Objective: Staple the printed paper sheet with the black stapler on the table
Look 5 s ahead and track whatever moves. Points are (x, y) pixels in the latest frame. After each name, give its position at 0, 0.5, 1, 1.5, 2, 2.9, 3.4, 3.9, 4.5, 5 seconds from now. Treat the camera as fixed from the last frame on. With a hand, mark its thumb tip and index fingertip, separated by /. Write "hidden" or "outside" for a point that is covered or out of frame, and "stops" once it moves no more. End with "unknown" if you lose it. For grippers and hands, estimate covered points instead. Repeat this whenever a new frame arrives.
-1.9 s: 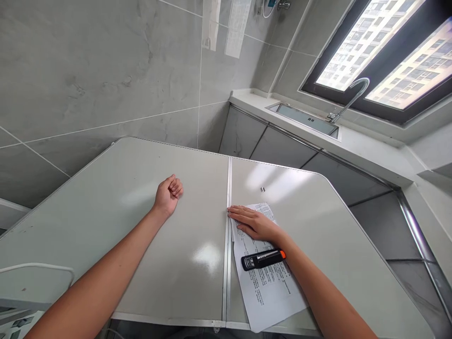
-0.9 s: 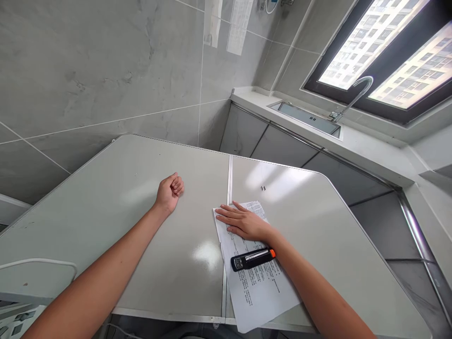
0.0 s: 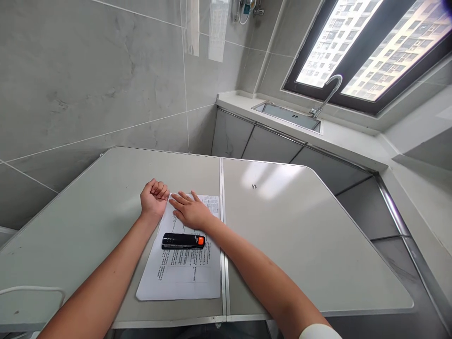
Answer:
printed paper sheet: (184, 250) (182, 251) (182, 251) (182, 251) (182, 251) (182, 251) (183, 250) (201, 244) (216, 238) (217, 239)
black stapler with orange button: (184, 241) (180, 242) (180, 242) (180, 242) (180, 242) (180, 242) (180, 242) (198, 235) (213, 229) (216, 224)
small strip of staples: (254, 186) (254, 186) (243, 188) (188, 180) stops
left hand: (159, 180)/(152, 193) (159, 180)/(152, 194) (159, 181)/(153, 195) (160, 181)/(154, 195) (161, 181)/(155, 195) (189, 195)/(192, 194) (186, 194)/(190, 195) (189, 193)/(196, 192) (193, 205)/(200, 207) (198, 212)/(206, 216)
right hand: (173, 213)/(168, 202) (209, 191)/(206, 189) (240, 184)/(238, 185) (183, 181)/(184, 175) (234, 180)/(237, 188) (248, 196)/(249, 201) (213, 217)/(220, 224) (227, 213)/(239, 219) (237, 208)/(243, 215) (219, 230)/(216, 223)

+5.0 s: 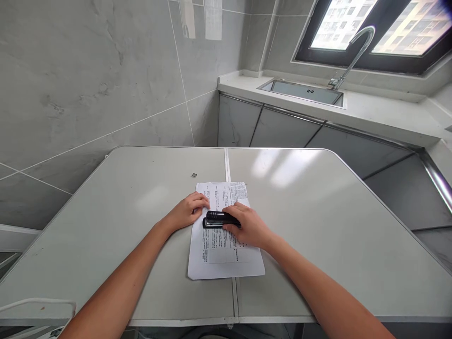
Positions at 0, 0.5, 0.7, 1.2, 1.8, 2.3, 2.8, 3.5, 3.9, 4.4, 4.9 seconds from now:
small strip of staples: (194, 175) (194, 175) (194, 175) (194, 175) (194, 175) (194, 175) (194, 175) (194, 175) (194, 174) (187, 184) (197, 195)
small strip of staples: hidden hidden hidden hidden hidden hidden hidden (242, 191) (262, 182) (261, 178) (263, 176)
left hand: (202, 208)/(211, 211) (204, 213)/(209, 211) (210, 229)/(211, 217) (211, 229)/(208, 220) (191, 188)/(205, 190) (181, 189)/(179, 199) (201, 197)/(198, 191) (200, 197)/(198, 194) (191, 182)/(195, 176) (190, 186)/(190, 187) (200, 195)/(200, 192)
right hand: (226, 226)/(222, 218) (244, 214)/(251, 212) (244, 216)/(259, 212) (237, 213)/(244, 210) (229, 221)/(217, 224) (228, 222)/(227, 215) (226, 217)/(223, 210) (247, 194)/(244, 196) (265, 187)/(260, 184) (266, 186)/(260, 180) (228, 230)/(226, 214)

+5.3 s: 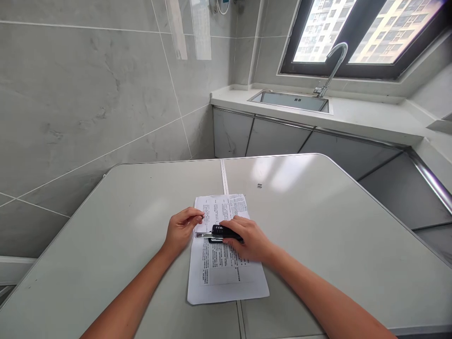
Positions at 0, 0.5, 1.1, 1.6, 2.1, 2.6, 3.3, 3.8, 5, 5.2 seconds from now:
black stapler with orange button: (228, 234) (230, 229) (230, 228) (229, 228) (237, 226) (229, 249) (260, 217) (258, 214) (252, 211) (250, 211)
small strip of staples: (202, 218) (202, 218) (209, 224) hidden hidden hidden hidden hidden hidden hidden
left hand: (201, 216)/(204, 215) (200, 216)/(202, 215) (211, 225)/(211, 215) (213, 227)/(215, 228) (209, 231)/(212, 231) (219, 244)/(218, 234) (221, 243)/(224, 220) (220, 244)/(223, 223) (229, 256)/(236, 233) (229, 256)/(236, 233)
right hand: (226, 238)/(221, 227) (229, 233)/(224, 223) (231, 232)/(225, 223) (231, 232)/(225, 224) (235, 230)/(231, 220) (228, 250)/(220, 242) (259, 219)/(251, 213) (254, 218)/(246, 210) (247, 213)/(237, 205) (246, 213)/(236, 206)

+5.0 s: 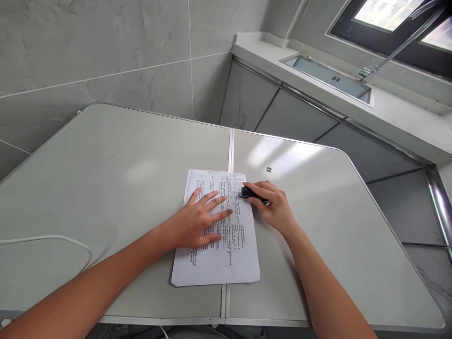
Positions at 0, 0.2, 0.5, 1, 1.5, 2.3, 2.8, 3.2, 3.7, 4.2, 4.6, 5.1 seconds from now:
printed paper sheet: (216, 228) (216, 228) (216, 228) (216, 228) (216, 228) (216, 228) (216, 228) (215, 229) (271, 239) stops
black stapler with orange button: (254, 194) (252, 194) (250, 194) (251, 193) (249, 194) (254, 187) (261, 177) (211, 209) (268, 220) (271, 224) stops
left hand: (220, 235)/(233, 213) (220, 235)/(233, 213) (220, 236)/(233, 213) (220, 236)/(233, 212) (220, 236)/(233, 213) (218, 233)/(230, 211) (206, 196)/(211, 191) (160, 159)/(158, 175) (155, 157)/(148, 176) (116, 146)/(114, 165) (124, 147)/(118, 165) (132, 149)/(122, 165)
right hand: (251, 195)/(243, 184) (250, 195)/(240, 185) (249, 195)/(238, 185) (248, 196)/(238, 186) (247, 196)/(236, 187) (258, 191)/(248, 182) (267, 186)/(266, 180) (218, 222)/(215, 217) (275, 233)/(273, 227) (310, 178)/(310, 190) (304, 181)/(305, 190) (280, 186)/(272, 182)

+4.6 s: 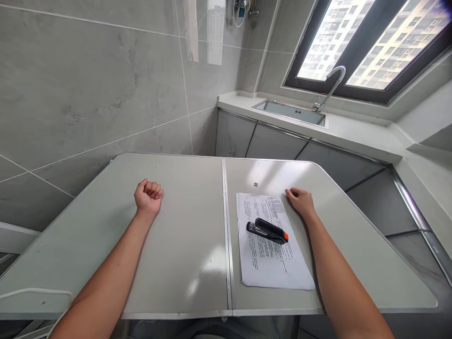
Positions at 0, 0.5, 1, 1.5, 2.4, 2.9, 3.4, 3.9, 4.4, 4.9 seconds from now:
printed paper sheet: (271, 243) (271, 243) (262, 263) (220, 261) (190, 255) stops
black stapler with orange button: (268, 232) (268, 232) (262, 247) (220, 248) (191, 243) stops
small strip of staples: (256, 185) (256, 185) (256, 185) (256, 185) (256, 183) (211, 173) (199, 176) stops
left hand: (150, 179)/(144, 193) (155, 180)/(147, 193) (159, 180)/(150, 193) (159, 180)/(150, 193) (159, 180)/(152, 193) (160, 180)/(152, 193) (164, 180)/(155, 194) (165, 180)/(156, 193) (189, 192)/(187, 200) (195, 199)/(193, 203)
right hand: (287, 190)/(290, 198) (266, 196)/(261, 194) (236, 226)/(222, 217) (200, 224)/(190, 212) (257, 184)/(254, 182) (213, 174)/(211, 175) (211, 175)/(210, 177) (276, 191)/(278, 195) (278, 193)/(281, 197) (236, 208)/(237, 214)

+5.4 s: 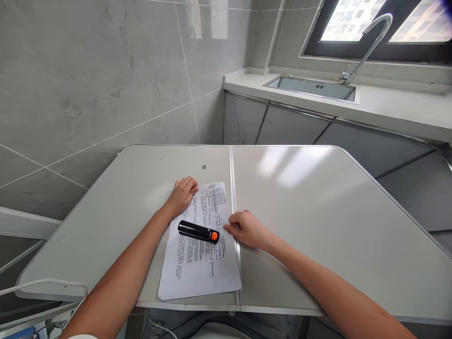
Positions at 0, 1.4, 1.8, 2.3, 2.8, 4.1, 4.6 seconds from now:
printed paper sheet: (201, 244) (235, 230) stops
black stapler with orange button: (198, 232) (233, 217) (235, 211) stops
left hand: (198, 187)/(196, 192) (220, 227)/(224, 204) (219, 220)/(220, 210) (221, 218)/(217, 213) (220, 219)/(217, 212) (197, 188)/(201, 183) (219, 219)/(220, 221)
right hand: (227, 226)/(242, 228) (241, 224)/(236, 215) (240, 217)/(236, 205) (256, 202)/(273, 216) (234, 217)/(231, 206) (238, 216)/(234, 210) (232, 230)/(223, 232)

